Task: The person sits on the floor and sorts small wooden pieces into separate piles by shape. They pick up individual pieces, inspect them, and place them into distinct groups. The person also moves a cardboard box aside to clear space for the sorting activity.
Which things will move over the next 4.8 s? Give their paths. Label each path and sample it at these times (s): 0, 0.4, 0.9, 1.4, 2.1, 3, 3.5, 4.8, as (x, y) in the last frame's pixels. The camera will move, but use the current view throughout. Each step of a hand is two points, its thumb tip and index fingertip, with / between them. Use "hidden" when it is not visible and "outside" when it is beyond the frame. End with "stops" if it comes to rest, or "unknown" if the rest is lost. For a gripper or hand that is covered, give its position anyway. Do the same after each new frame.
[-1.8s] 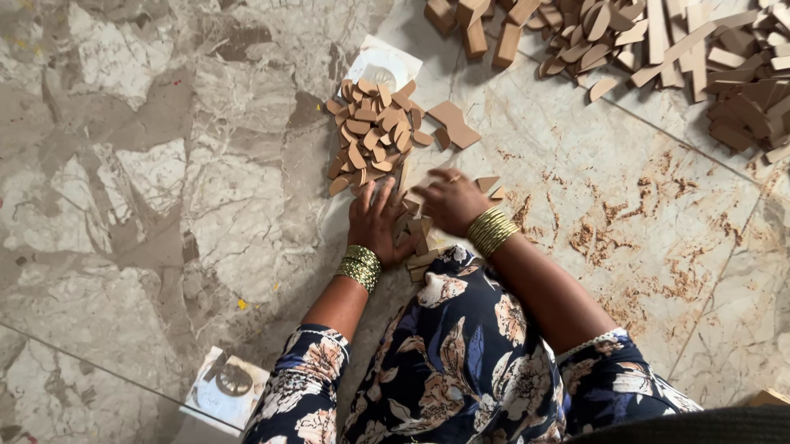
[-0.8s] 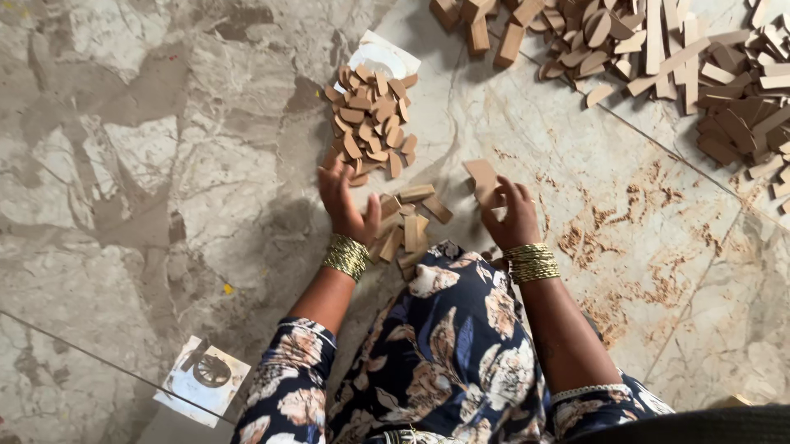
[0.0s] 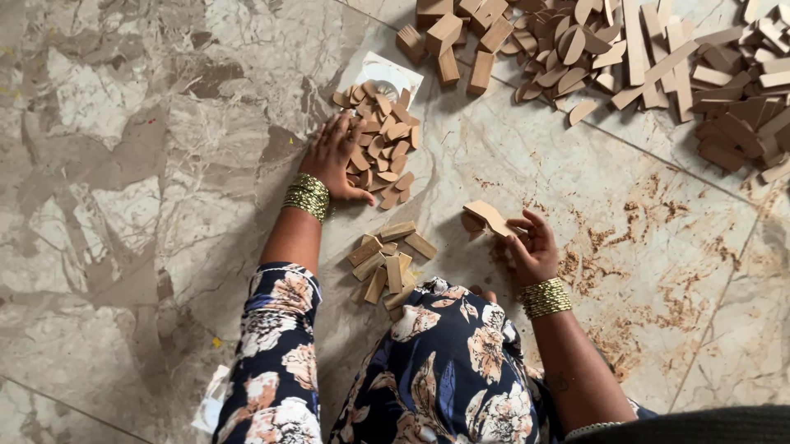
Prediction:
wavy flat wooden piece: (488, 217) (484, 224) (481, 220) (482, 216) (498, 226) (474, 174) (474, 174) (518, 182)
pile of small curved wooden pieces: (380, 144) (378, 142) (399, 140) stops
pile of small rectangular wooden blocks: (389, 263) (389, 263) (389, 263) (389, 263) (416, 242) (457, 236) (455, 230) (451, 227)
left hand: (374, 205)/(362, 117) (367, 123)/(342, 77) (341, 164)/(325, 118) (377, 181)/(343, 140) (416, 268)/(408, 224) (444, 247)/(459, 227) (452, 260)/(461, 222) (455, 269)/(463, 226)
right hand: (510, 236)/(523, 210) (506, 241)/(514, 220) (506, 233)/(513, 213) (497, 237)/(506, 215) (509, 242)/(523, 215) (479, 230)/(489, 208) (478, 257)/(462, 215) (542, 192)/(546, 157)

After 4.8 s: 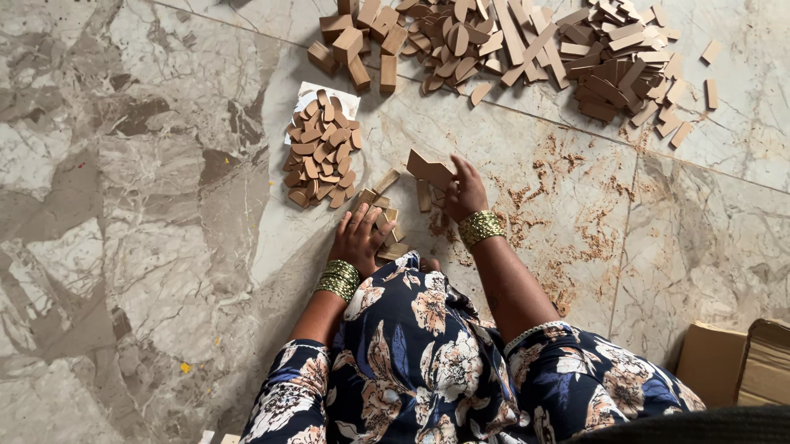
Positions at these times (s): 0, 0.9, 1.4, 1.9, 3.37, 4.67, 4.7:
wavy flat wooden piece: (430, 170) (431, 153) stops
pile of small rectangular wooden blocks: (383, 222) (383, 218) (377, 213) (380, 194) stops
plain brown cardboard box: (738, 366) (738, 366) (738, 366) outside outside outside outside
left hand: (397, 260)/(394, 219) (397, 254)/(394, 214) (366, 237)/(388, 208) (365, 230)/(377, 211) (360, 229)/(368, 207) (351, 219)/(362, 196) (351, 218)/(361, 196)
right hand: (453, 175)/(450, 145) (495, 258)/(491, 233) (660, 362)/(694, 341) (709, 416)/(759, 425) outside (493, 298)/(490, 265) (492, 298)/(490, 265)

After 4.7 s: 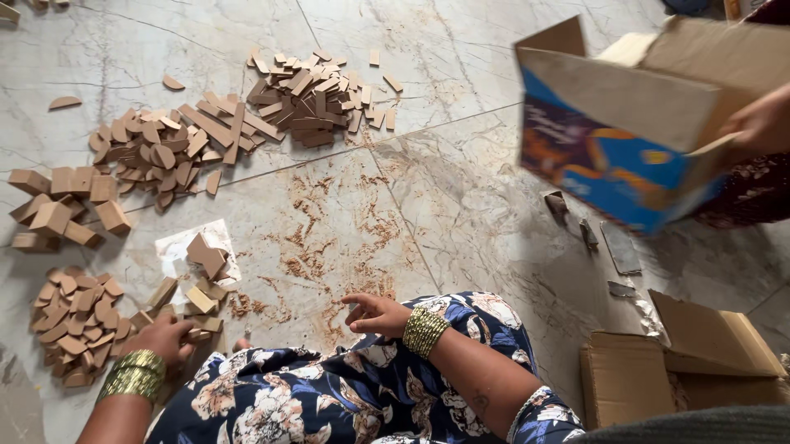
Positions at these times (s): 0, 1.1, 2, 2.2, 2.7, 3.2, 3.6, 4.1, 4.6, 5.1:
blue and purple printed cardboard box: (642, 123) (538, 174) (523, 191) (515, 194) stops
bundle of long wooden strips: (228, 126) (228, 126) (228, 126) (228, 126) (228, 126) (231, 131) (265, 171) (289, 228) (297, 235) (287, 234)
left hand: (194, 351)/(195, 324) (177, 347)/(184, 332) (209, 345)/(200, 315) (224, 320)/(211, 304) (268, 214)/(264, 208) (262, 222)/(262, 214) (270, 211)/(259, 206) (309, 223)/(262, 225) (323, 254)/(278, 221) (282, 230)/(241, 214)
right hand: (352, 327)/(341, 301) (517, 236)/(534, 226) (480, 277)/(497, 252) (437, 290)/(447, 264) (273, 197)/(274, 179) (242, 158)/(243, 140) (279, 207)/(280, 184) (301, 209)/(299, 189) (290, 169)/(293, 166) (316, 239)/(313, 222)

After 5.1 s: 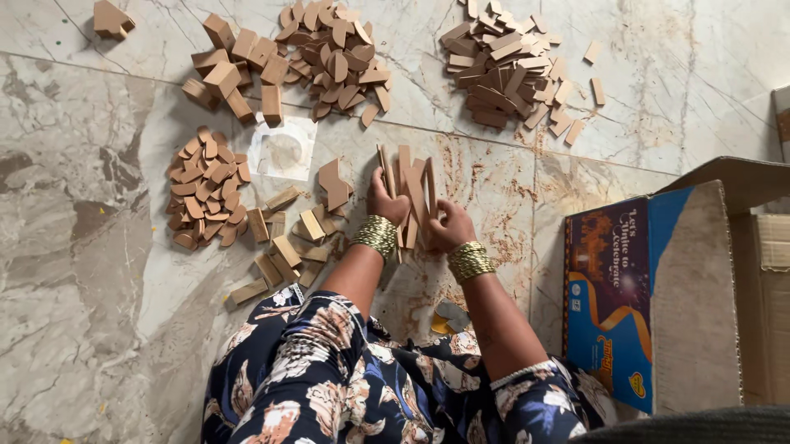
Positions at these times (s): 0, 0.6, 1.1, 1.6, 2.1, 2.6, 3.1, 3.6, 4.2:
bundle of long wooden strips: (410, 197) (409, 190) (414, 210) (431, 222) (425, 218) (736, 281) outside (697, 316) (697, 316)
left hand: (405, 190)/(376, 154) (419, 196)/(396, 195) (424, 220)/(406, 212) (426, 233)/(409, 217) (431, 219)/(414, 213) (641, 309)/(666, 267) outside (750, 339)/(750, 279) (611, 326)/(616, 290)
right hand: (431, 214)/(435, 195) (399, 204)/(407, 186) (405, 219)/(412, 201) (421, 228)/(437, 215) (413, 222)/(419, 211) (670, 292)/(650, 247) outside (711, 316)/outside (561, 362)/(604, 334)

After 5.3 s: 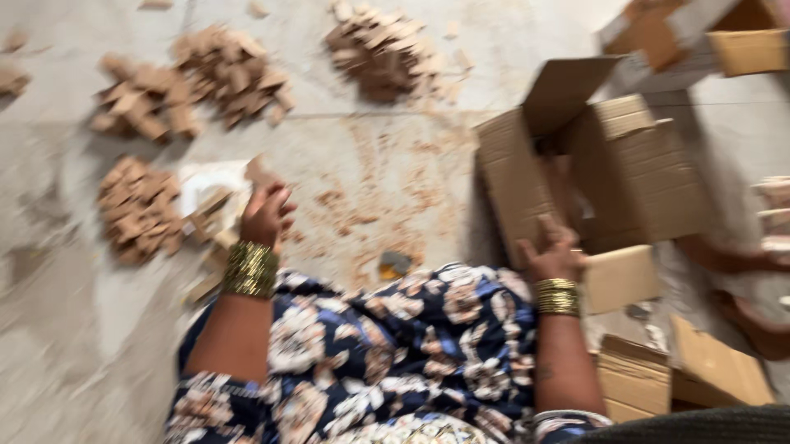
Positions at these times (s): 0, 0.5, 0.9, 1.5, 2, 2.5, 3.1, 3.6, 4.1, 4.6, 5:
wavy flat wooden piece: (260, 173) (260, 173) (260, 173) (284, 168) (299, 176) (299, 176) (299, 176) (299, 176) (299, 176) (299, 176) (290, 172)
pile of small rectangular wooden blocks: (216, 241) (216, 241) (216, 241) (216, 241) (244, 234) (250, 222) (263, 216) (248, 231) (268, 219) (307, 234) (310, 235)
blue and purple printed cardboard box: (586, 179) (506, 189) stops
left hand: (282, 193)/(283, 186) (248, 170)/(243, 165) (288, 228)/(246, 189) (314, 197)/(291, 160) (263, 251)/(226, 191) (254, 267)/(265, 201) (258, 230)/(263, 203) (253, 288)/(196, 247) (286, 262)/(269, 200) (305, 270)/(293, 213) (303, 254)/(284, 212)
right hand: (519, 246)/(542, 221) (465, 252)/(480, 220) (392, 270)/(392, 235) (368, 268)/(368, 242) (372, 268)/(367, 244) (373, 264)/(368, 240) (372, 265)/(366, 242) (339, 261)/(332, 234) (282, 252)/(276, 211) (329, 224)/(325, 199) (300, 200)/(287, 183)

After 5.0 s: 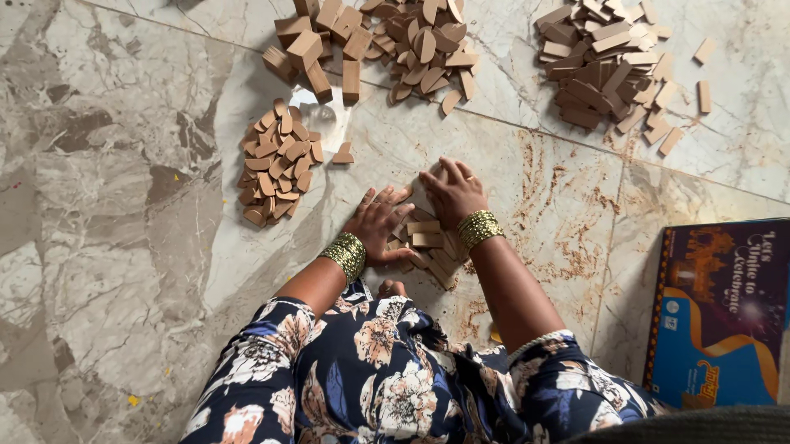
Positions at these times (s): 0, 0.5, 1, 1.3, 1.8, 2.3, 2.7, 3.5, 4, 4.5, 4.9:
wavy flat wooden piece: (444, 175) (503, 192) (557, 211) stops
pile of small curved wooden pieces: (278, 163) (278, 163) (278, 163) (278, 163) (278, 163) (278, 163) (287, 156) (300, 179) (310, 196) (325, 202) (327, 203)
pile of small rectangular wooden blocks: (431, 243) (431, 243) (431, 243) (441, 238) (458, 234) (484, 205) (485, 213) stops
left hand: (412, 254)/(411, 203) (411, 255)/(408, 211) (412, 264)/(415, 206) (406, 231)/(405, 186) (403, 212)/(383, 181) (320, 223)/(284, 190) (297, 170)/(257, 120) (360, 166)/(344, 132) (265, 165)/(235, 137) (318, 188)/(308, 153) (314, 243)/(287, 183)
right hand: (431, 195)/(424, 172) (489, 207)/(483, 192) (453, 245)/(466, 209) (385, 268)/(393, 229) (422, 267)/(426, 234) (448, 226)/(456, 198) (410, 281)/(414, 251) (414, 284)/(412, 258) stops

